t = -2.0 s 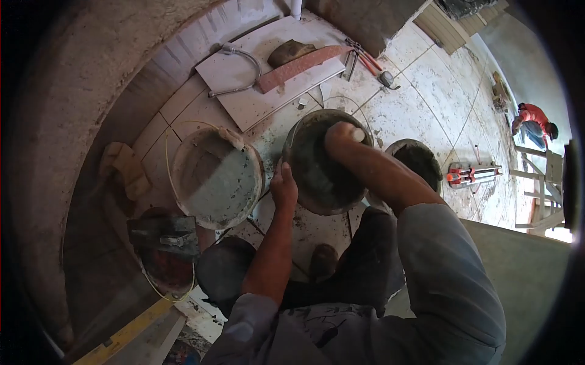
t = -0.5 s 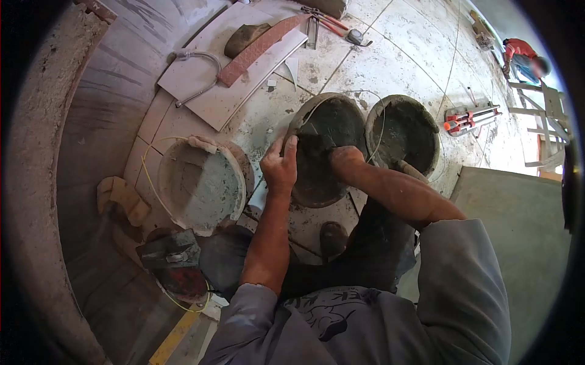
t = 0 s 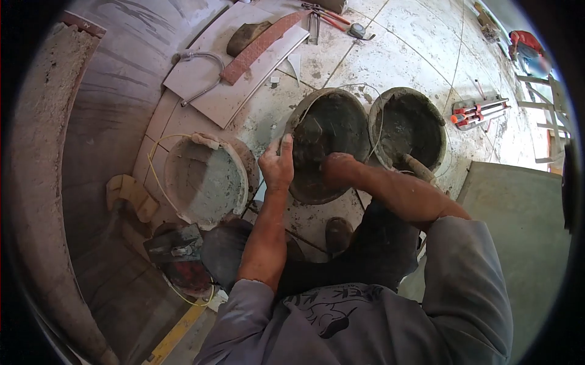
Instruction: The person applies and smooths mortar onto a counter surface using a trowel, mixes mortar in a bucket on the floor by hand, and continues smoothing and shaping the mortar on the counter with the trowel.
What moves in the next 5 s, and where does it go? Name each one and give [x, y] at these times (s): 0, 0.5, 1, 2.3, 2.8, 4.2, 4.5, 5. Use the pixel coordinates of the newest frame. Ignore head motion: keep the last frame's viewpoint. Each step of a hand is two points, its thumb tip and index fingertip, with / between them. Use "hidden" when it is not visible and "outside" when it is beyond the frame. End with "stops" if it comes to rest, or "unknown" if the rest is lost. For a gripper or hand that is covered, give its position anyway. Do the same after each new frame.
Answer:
trowel with pale handle: [316, 159] [340, 129] [319, 169] hidden hidden hidden hidden hidden
dark mortar bucket with wire handle: [326, 144] [326, 146] [324, 145] [290, 145] [290, 145] hidden hidden hidden
right hand: [329, 179]/[329, 175] [350, 152]/[351, 147] [329, 189]/[332, 186] unknown

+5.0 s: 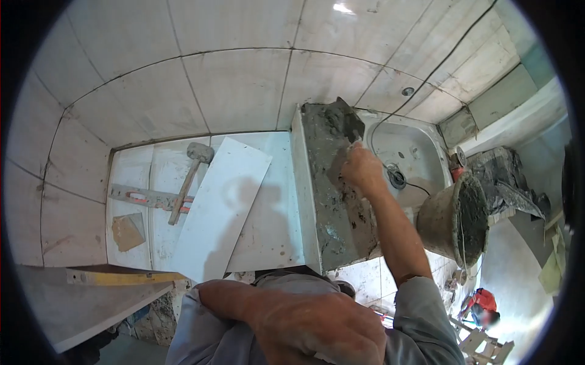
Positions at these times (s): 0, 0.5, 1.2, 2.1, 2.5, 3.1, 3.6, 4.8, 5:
trowel with pale handle: [350, 130] [351, 129] [353, 132] [358, 125] [368, 115] [342, 131] [335, 142] [326, 174] [323, 175]
left hand: outside [306, 344]/[332, 327] [299, 171]/[301, 171] [296, 162]/[299, 163] [295, 159]/[298, 161] [291, 140]/[293, 141] [286, 138]/[293, 140] [305, 185]/[290, 169] [305, 186]/[288, 174]
right hand: [351, 162]/[357, 155] [350, 163]/[356, 155] [351, 165]/[358, 155] [356, 162]/[366, 153] [362, 153]/[372, 144] [348, 131]/[347, 146] [339, 145]/[341, 153] [326, 179]/[333, 191] [322, 183]/[329, 192]

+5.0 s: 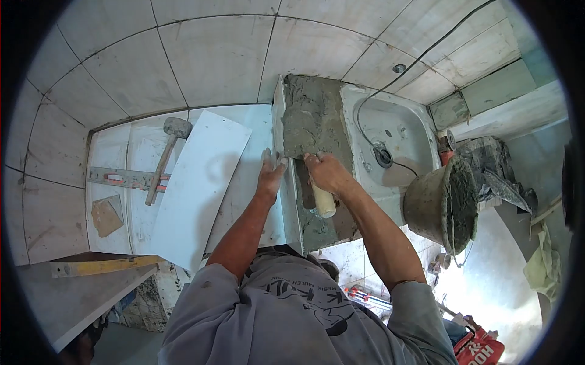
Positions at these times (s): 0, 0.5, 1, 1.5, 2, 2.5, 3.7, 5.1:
trowel with pale handle: [304, 149] [289, 162] [308, 143] [347, 112] [330, 140] [337, 108] [322, 151] [314, 102]
left hand: [285, 161]/[268, 149] [284, 164]/[281, 155] [285, 161]/[279, 157] [285, 159]/[279, 151] [285, 159]/[280, 152] [285, 158]/[280, 151] [285, 149]/[283, 142] [285, 148]/[283, 137]
right hand: [304, 157]/[311, 167] [293, 175]/[299, 184] [317, 158]/[324, 154] [358, 116]/[363, 128] [342, 146]/[348, 163] [347, 109]/[350, 131] [335, 154]/[338, 168] [320, 103]/[324, 121]

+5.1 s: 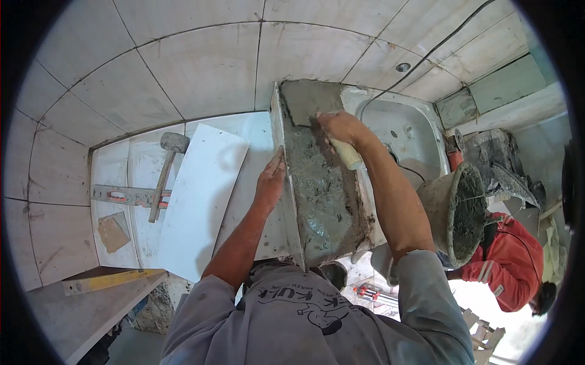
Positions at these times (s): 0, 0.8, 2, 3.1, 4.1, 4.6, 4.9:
trowel with pale handle: [311, 113] [331, 126] [309, 114] [311, 183] [328, 247] [291, 185] [289, 184]
left hand: [283, 163]/[280, 150] [284, 163]/[281, 153] [283, 164]/[280, 151] [283, 193]/[283, 179] [237, 219]/[244, 213] [257, 156]/[274, 169] [263, 147]/[283, 166]
right hand: [317, 114]/[322, 133] [335, 132]/[338, 147] [312, 112]/[313, 131] [314, 189]/[319, 196] [291, 260]/[295, 258] [263, 201]/[285, 205] [260, 196]/[274, 202]

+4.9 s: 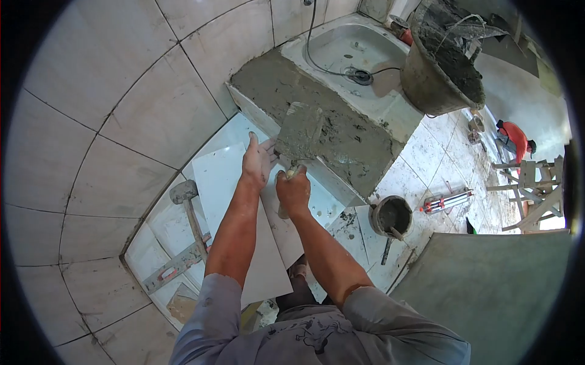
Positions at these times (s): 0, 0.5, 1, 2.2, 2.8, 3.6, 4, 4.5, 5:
trowel with pale handle: [296, 146] [292, 169] [306, 172] [312, 201] [332, 147] [330, 82] [313, 117] [281, 65] [321, 92]
left hand: [252, 131]/[280, 137] [249, 131]/[284, 137] [249, 140]/[281, 140] [250, 144]/[281, 140] [256, 170]/[282, 159] [272, 163]/[292, 150] [272, 161]/[291, 148] stops
right hand: [281, 173]/[297, 171] [287, 201]/[299, 196] [295, 215]/[299, 204] [310, 246]/[311, 248] [366, 148]/[372, 139] [347, 86]/[357, 84] [340, 112]/[348, 105] [296, 65]/[307, 60] [344, 83]/[351, 78]

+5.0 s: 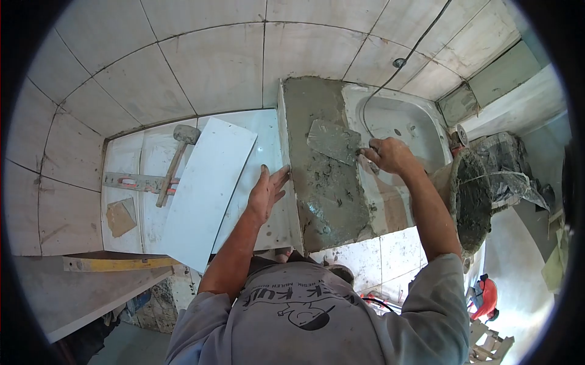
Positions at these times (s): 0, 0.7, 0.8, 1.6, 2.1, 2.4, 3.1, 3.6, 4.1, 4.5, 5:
trowel with pale handle: [343, 145] [331, 92] [330, 95] [333, 207] [309, 103] [313, 136] [337, 287] [335, 272] [377, 280] [364, 183] [343, 167]
left hand: [263, 166]/[287, 170] [266, 180]/[287, 181] [267, 181]/[287, 181] [255, 194]/[279, 195] [256, 205]/[280, 205] [265, 209]/[290, 211] [249, 230]/[276, 233] [247, 237]/[272, 239] [266, 239]/[285, 238] [263, 248]/[280, 246] [251, 211]/[271, 215]
right hand: [366, 152]/[376, 151] [346, 94]/[357, 97] [347, 99]/[359, 106] [358, 210]/[365, 207] [321, 113]/[327, 115] [316, 148]/[331, 147] [350, 306]/[359, 311] [345, 288]/[355, 291] [379, 309]/[387, 304] [369, 202]/[375, 198] [352, 184]/[362, 184]

